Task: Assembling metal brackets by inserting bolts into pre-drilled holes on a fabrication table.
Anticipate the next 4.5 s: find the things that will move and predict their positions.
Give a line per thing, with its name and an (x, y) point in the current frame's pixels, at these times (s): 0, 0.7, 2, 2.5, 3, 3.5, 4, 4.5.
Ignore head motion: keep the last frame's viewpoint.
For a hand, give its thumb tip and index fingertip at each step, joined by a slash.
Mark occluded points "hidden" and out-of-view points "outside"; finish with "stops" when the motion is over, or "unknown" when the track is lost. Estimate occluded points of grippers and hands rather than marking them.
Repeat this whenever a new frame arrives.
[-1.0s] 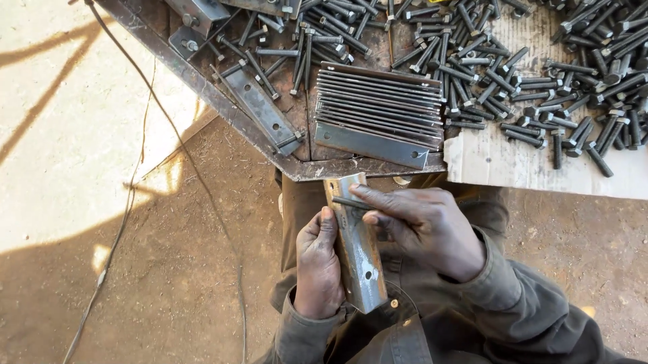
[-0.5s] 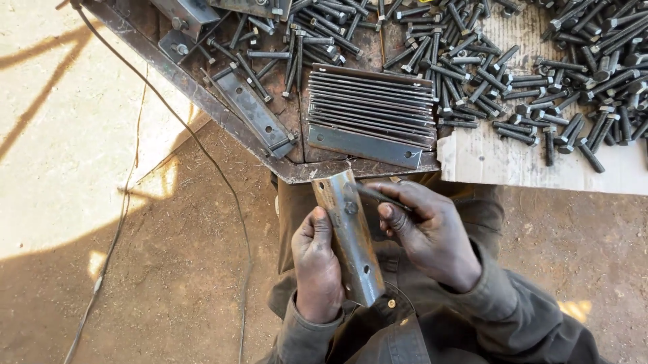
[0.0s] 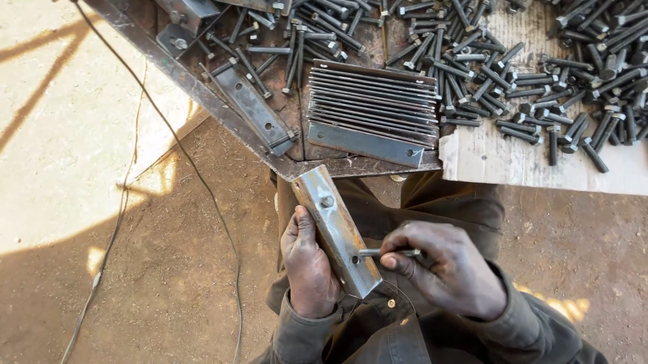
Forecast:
steel angle bracket: (337, 232) (347, 239) (368, 240) (385, 252) (356, 237) (341, 236) (336, 241) (331, 252)
dark hex bolt: (327, 201) (342, 207) (368, 203) (359, 202) (351, 201) (336, 203) (338, 205) (342, 227)
dark hex bolt: (388, 252) (365, 269) (398, 257) hidden hidden hidden hidden (344, 284)
dark hex bolt: hidden hidden (493, 154) (386, 198) (323, 190) (305, 192) (306, 194) (316, 203)
dark hex bolt: hidden hidden hidden hidden (404, 234) (376, 266) (356, 289) hidden
left hand: (299, 210)/(320, 204) (311, 214)/(334, 212) (347, 215)/(349, 206) (376, 228)/(373, 209) (340, 217)/(336, 206) (322, 216)/(314, 205) (315, 214)/(314, 212) (322, 218)/(322, 217)
right hand: (384, 260)/(386, 255) (457, 142)/(467, 113) (495, 162)/(476, 138) (375, 205)/(374, 191) (396, 248)/(376, 213) (389, 285)/(369, 269) (403, 281)/(384, 243) (543, 68)/(542, 62)

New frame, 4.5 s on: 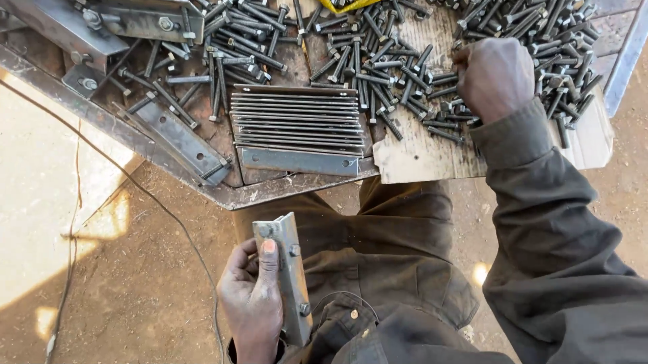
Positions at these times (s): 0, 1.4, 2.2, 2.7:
steel angle bracket: (287, 278) (313, 308) (341, 313) (323, 310)
dark hex bolt: (295, 250) (309, 287) (344, 296) (319, 287)
dark hex bolt: (304, 308) (318, 348) (343, 352) (331, 351)
dark hex bolt: (264, 231) (308, 246) (338, 256) (321, 242)
dark hex bolt: hidden (305, 347) (322, 352) (315, 351)
small hex nut: hidden (360, 228) (347, 235) (338, 240)
left hand: (271, 246)/(274, 243) (274, 248)/(306, 239) (318, 263)/(336, 249) (287, 252)/(311, 241)
right hand: (457, 71)/(456, 65) (365, 234)/(379, 228) (351, 224)/(380, 254) (354, 240)/(336, 239)

